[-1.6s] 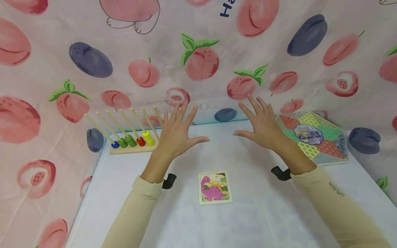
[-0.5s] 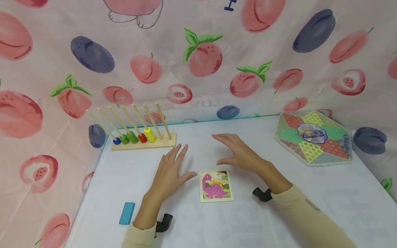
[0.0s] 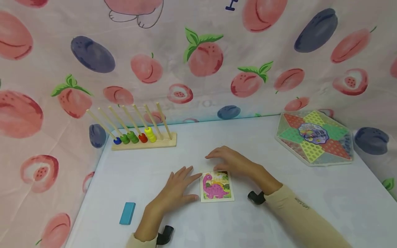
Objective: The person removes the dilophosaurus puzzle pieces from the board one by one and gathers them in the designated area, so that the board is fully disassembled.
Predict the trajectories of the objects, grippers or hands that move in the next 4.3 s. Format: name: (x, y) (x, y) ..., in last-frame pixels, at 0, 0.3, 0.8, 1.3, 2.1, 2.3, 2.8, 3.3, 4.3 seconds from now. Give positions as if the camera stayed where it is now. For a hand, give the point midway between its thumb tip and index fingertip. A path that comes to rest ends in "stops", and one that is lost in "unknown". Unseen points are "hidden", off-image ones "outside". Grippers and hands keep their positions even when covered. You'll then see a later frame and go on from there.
wooden dinosaur puzzle board: (217, 187) (217, 187) (217, 187) (217, 185) (216, 176) stops
puzzle piece with pink dinosaur head: (207, 178) (207, 178) (207, 178) (207, 177) (206, 167) (206, 166) (206, 166) (206, 165) (223, 146)
left hand: (201, 185) (205, 192) (208, 194) (208, 193) (207, 182) stops
right hand: (211, 164) (209, 170) (208, 174) (208, 174) (207, 165) (207, 165) (206, 165) (206, 166) (221, 145)

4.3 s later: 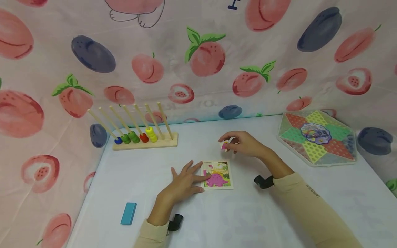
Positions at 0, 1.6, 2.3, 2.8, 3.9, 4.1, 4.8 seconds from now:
puzzle piece with pink dinosaur head: (225, 146) (237, 150) (237, 151) (237, 151) hidden hidden (238, 150)
right hand: (223, 145) (236, 151) (237, 151) (237, 151) (220, 157) (217, 162) (212, 169)

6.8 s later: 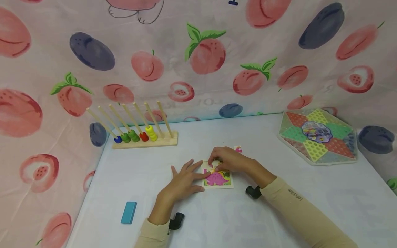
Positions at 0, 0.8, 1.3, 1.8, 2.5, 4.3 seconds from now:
cream puzzle piece with pink tab: (215, 164) (216, 164) (216, 163) (221, 150) (239, 140) (249, 146)
right hand: (212, 168) (212, 168) (213, 167) (219, 151) (239, 141) (250, 147)

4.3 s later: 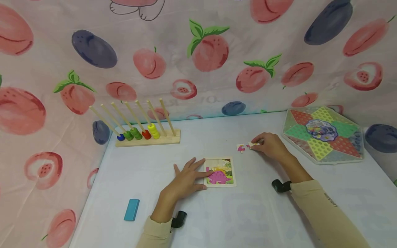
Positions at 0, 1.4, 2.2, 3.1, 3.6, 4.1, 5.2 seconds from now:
right hand: (253, 145) (252, 146) (235, 153) (223, 170) stops

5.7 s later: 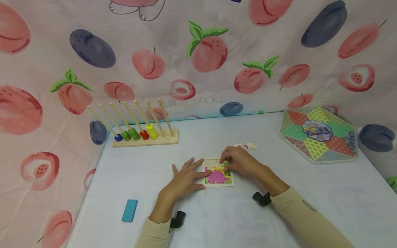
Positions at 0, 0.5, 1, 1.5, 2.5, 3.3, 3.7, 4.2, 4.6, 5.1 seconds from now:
puzzle piece with green and brown foliage: (226, 163) (230, 154) (248, 137) (267, 137) (263, 144) stops
right hand: (223, 167) (228, 155) (246, 137) (263, 137) (263, 145) (263, 144) (264, 144) (260, 142) (241, 144) (223, 162)

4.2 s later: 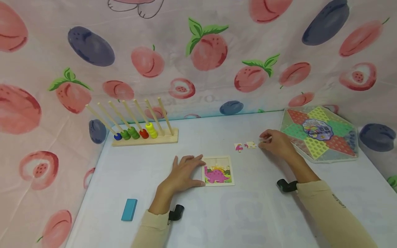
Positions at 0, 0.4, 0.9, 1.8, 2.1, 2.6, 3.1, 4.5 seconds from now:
puzzle piece with pink dinosaur neck: (208, 172) (208, 172) (208, 172) (208, 172) (208, 172) (208, 170) (209, 169) (242, 158)
right hand: (260, 141) (241, 143) (222, 161) (213, 172) (213, 171) (212, 171) (213, 172) (243, 158)

